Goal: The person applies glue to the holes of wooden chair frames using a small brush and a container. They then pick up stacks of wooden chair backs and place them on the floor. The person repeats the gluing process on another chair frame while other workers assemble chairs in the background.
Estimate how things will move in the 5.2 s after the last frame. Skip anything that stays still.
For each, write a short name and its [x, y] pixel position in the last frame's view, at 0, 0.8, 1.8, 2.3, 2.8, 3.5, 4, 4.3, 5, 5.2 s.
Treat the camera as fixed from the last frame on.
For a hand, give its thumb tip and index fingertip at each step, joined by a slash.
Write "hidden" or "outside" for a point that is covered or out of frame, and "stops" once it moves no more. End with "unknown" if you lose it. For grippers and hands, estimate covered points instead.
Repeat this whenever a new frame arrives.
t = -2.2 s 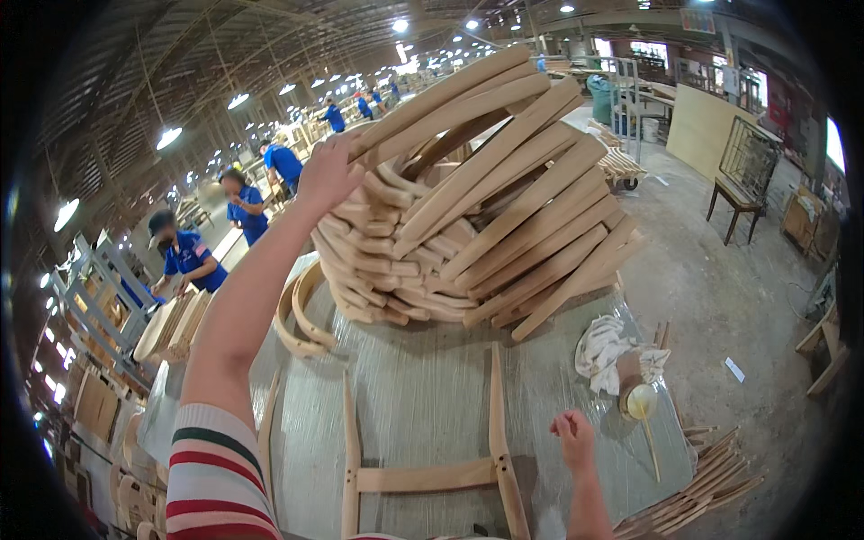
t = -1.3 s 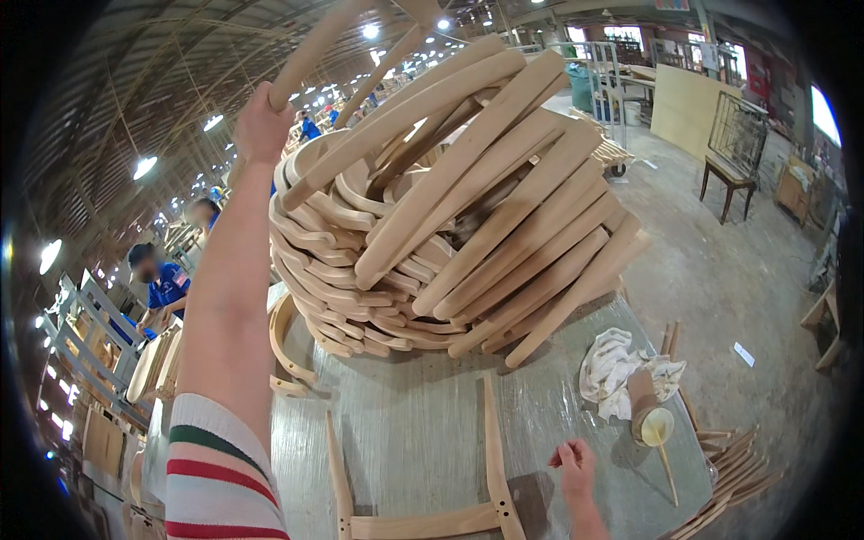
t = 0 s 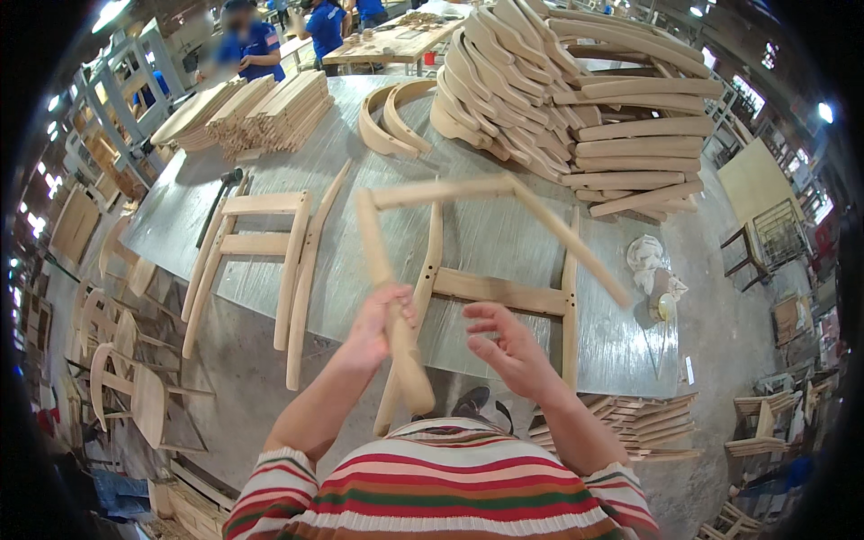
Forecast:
U-shaped wooden chair front-leg frame: [439, 190] [516, 80] [483, 235] [469, 236] stops
glue cup with brown flap: [663, 305] [663, 305] [663, 305] [663, 305] [646, 310] [484, 312] [408, 310] [406, 280] [407, 262] [396, 287]
thin wooden glue brush: [660, 346] [660, 346] [660, 346] [660, 346] [663, 351] [560, 299] [482, 280] [482, 262] [466, 204] [446, 200]
left hand: [402, 291]/[400, 293] [457, 261]/[445, 254] [519, 278]/[522, 258] [640, 290]/[635, 293] [623, 298]/[619, 298] [450, 287]/[473, 285] [376, 287]/[393, 281] [374, 274]/[392, 266] [383, 265]/[401, 261] [370, 289]/[389, 285]
right hand: [469, 344]/[469, 313] [693, 450]/[712, 321] [562, 387]/[574, 372] [651, 357]/[641, 348] [667, 357]/[663, 350] [545, 297]/[542, 298] [477, 276]/[475, 285] [482, 262]/[480, 258] [463, 199]/[463, 203] [439, 200]/[443, 205]

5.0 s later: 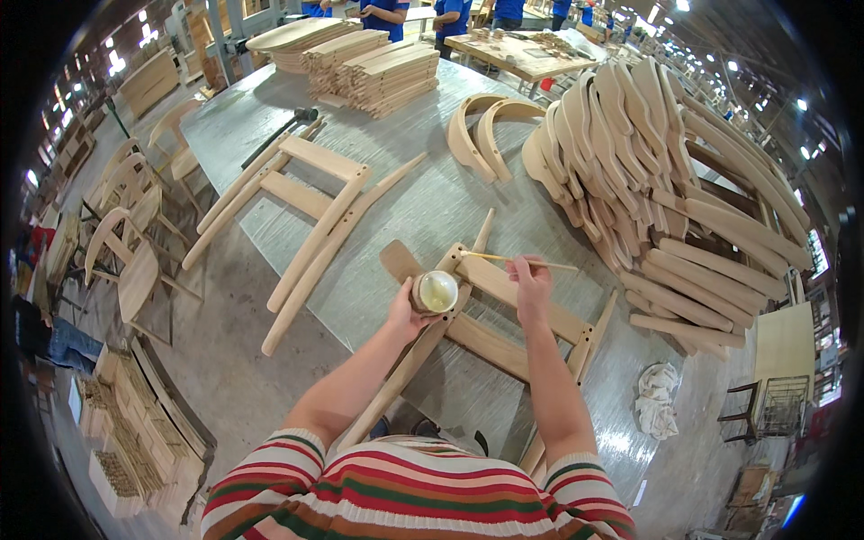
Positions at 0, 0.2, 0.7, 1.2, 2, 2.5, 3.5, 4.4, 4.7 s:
glue cup with brown flap: [433, 293] [411, 312] [412, 326] [408, 330] [404, 331] [392, 320] [415, 317] [414, 373] [411, 373]
thin wooden glue brush: [520, 261] [503, 246] [491, 242] [481, 236] [478, 229] [470, 254] [488, 329] [478, 308] [483, 302]
left hand: [411, 279]/[430, 282] [387, 296]/[407, 299] [392, 305]/[405, 310] [389, 310]/[402, 315] [384, 312]/[401, 316] [370, 299]/[385, 301] [395, 292]/[412, 292] [394, 350]/[410, 352] [393, 350]/[408, 351]
right hand: [520, 255]/[517, 259] [495, 243]/[497, 249] [479, 243]/[485, 245] [472, 238]/[477, 241] [468, 233]/[475, 236] [461, 253]/[467, 252] [492, 323]/[490, 331] [472, 309]/[477, 310] [472, 304]/[477, 304]

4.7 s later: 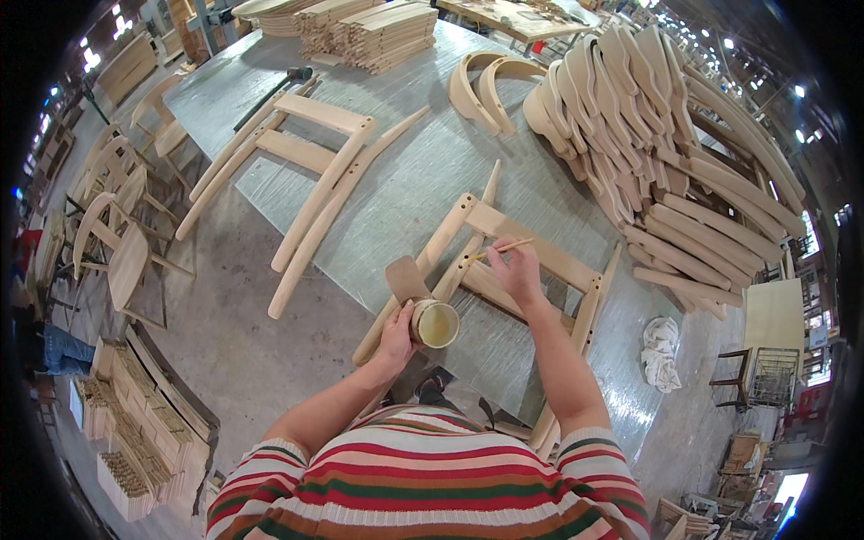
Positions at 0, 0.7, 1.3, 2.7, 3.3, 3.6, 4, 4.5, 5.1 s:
glue cup with brown flap: [433, 323] [434, 323] [432, 323] [451, 337] [553, 329] [560, 318] [569, 308] [580, 311] [569, 304]
thin wooden glue brush: [502, 248] [492, 238] [487, 242] [577, 379] [612, 370] [611, 353] [616, 343] [635, 344] [619, 336]
left hand: [408, 302]/[423, 303] [409, 302]/[424, 305] [407, 303]/[422, 306] [443, 311]/[456, 315] [545, 300]/[549, 304] [548, 289]/[556, 291] [558, 284]/[563, 287] [571, 284]/[575, 288] [556, 278]/[561, 280]
right hand: [490, 251]/[495, 251] [483, 243]/[486, 245] [473, 253]/[476, 254] [583, 386]/[583, 387] [607, 364]/[606, 365] [611, 348]/[606, 349] [620, 340]/[616, 342] [626, 337]/[622, 339] [627, 336]/[624, 338]

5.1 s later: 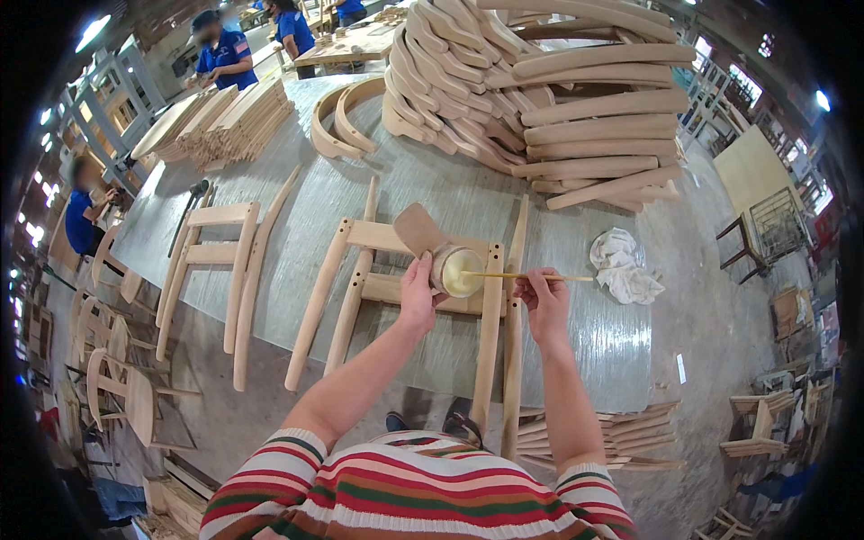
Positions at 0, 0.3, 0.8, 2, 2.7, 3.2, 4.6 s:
glue cup with brown flap: [458, 271] [469, 263] [451, 277] [421, 346] [417, 355] [422, 354] [471, 295]
thin wooden glue brush: [527, 275] [530, 276] [548, 239] [528, 225] [519, 219] [510, 225] [530, 303]
left hand: [428, 254]/[440, 253] [439, 250]/[452, 248] [422, 266]/[438, 265] [396, 332]/[412, 333] [392, 340]/[408, 341] [398, 338]/[414, 339] [442, 278]/[458, 279]
right hand: [535, 271]/[533, 275] [534, 269]/[534, 276] [545, 236]/[545, 239] [518, 228]/[524, 229] [508, 225]/[515, 227] [506, 234]/[511, 236] [540, 301]/[538, 307]

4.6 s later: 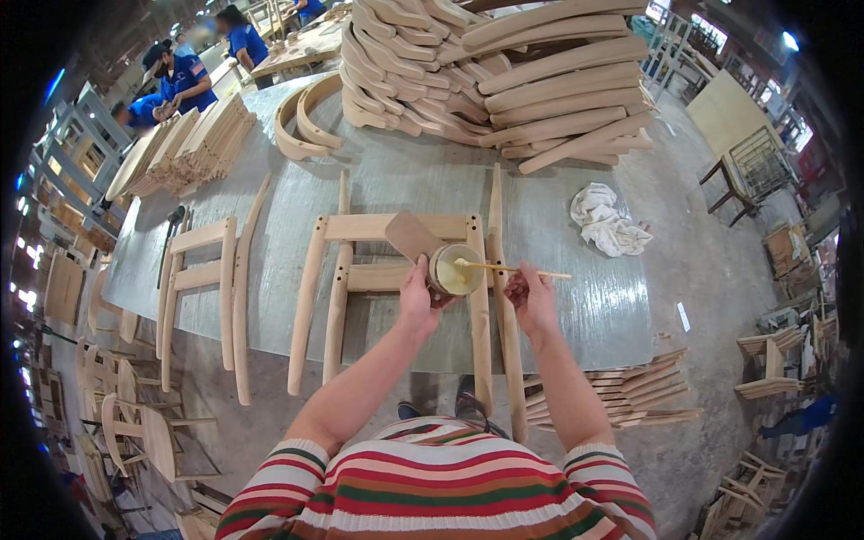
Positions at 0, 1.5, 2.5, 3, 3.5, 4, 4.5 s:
glue cup with brown flap: [454, 270] [427, 331] [433, 339] [424, 347] [468, 342] [614, 283] [623, 262]
thin wooden glue brush: [514, 269] [524, 244] [516, 248] [512, 257] [589, 313] [631, 406] [634, 347]
left hand: [422, 258]/[438, 256] [398, 321]/[417, 319] [403, 328]/[420, 325] [396, 334]/[416, 332] [438, 328]/[453, 329] [596, 263]/[598, 272] [575, 280]/[574, 282]
right hand: [524, 265]/[523, 271] [517, 245]/[524, 244] [511, 252]/[518, 254] [514, 259]/[518, 261] [619, 326]/[611, 321] [637, 417]/[635, 410] [642, 361]/[637, 351]

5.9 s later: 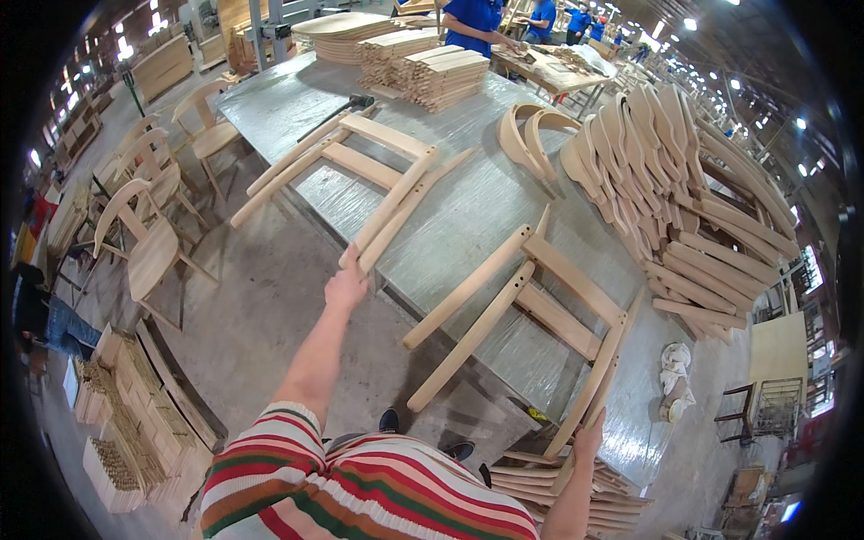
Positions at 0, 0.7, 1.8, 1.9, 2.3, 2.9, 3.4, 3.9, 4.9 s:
U-shaped wooden chair front-leg frame: [574, 279] [573, 280] [477, 208] stops
H-shaped wooden chair back-leg frame: [559, 320] [557, 322] [459, 247] stops
U-shaped wooden chair front-leg frame: [386, 135] [365, 104] [367, 110] [367, 110] [367, 110] [367, 110] [367, 110] [367, 110] hidden
H-shaped wooden chair back-leg frame: [363, 165] [344, 130] [343, 130] [343, 130] [343, 130] [343, 130] [343, 130] [343, 130] hidden
left hand: [368, 280]/[352, 242] [329, 220]/[320, 188] [402, 296]/[388, 261] [439, 312]/[433, 277] [564, 400]/[573, 378] [553, 442]/[581, 409] [555, 439]/[581, 410] unknown
right hand: [578, 427]/[605, 406] [583, 433]/[607, 409] [509, 389]/[515, 375] [519, 419]/[523, 407] [561, 482]/[561, 475] [572, 460]/[606, 431] [576, 462]/[604, 433] [577, 465]/[602, 441] outside/[466, 536]

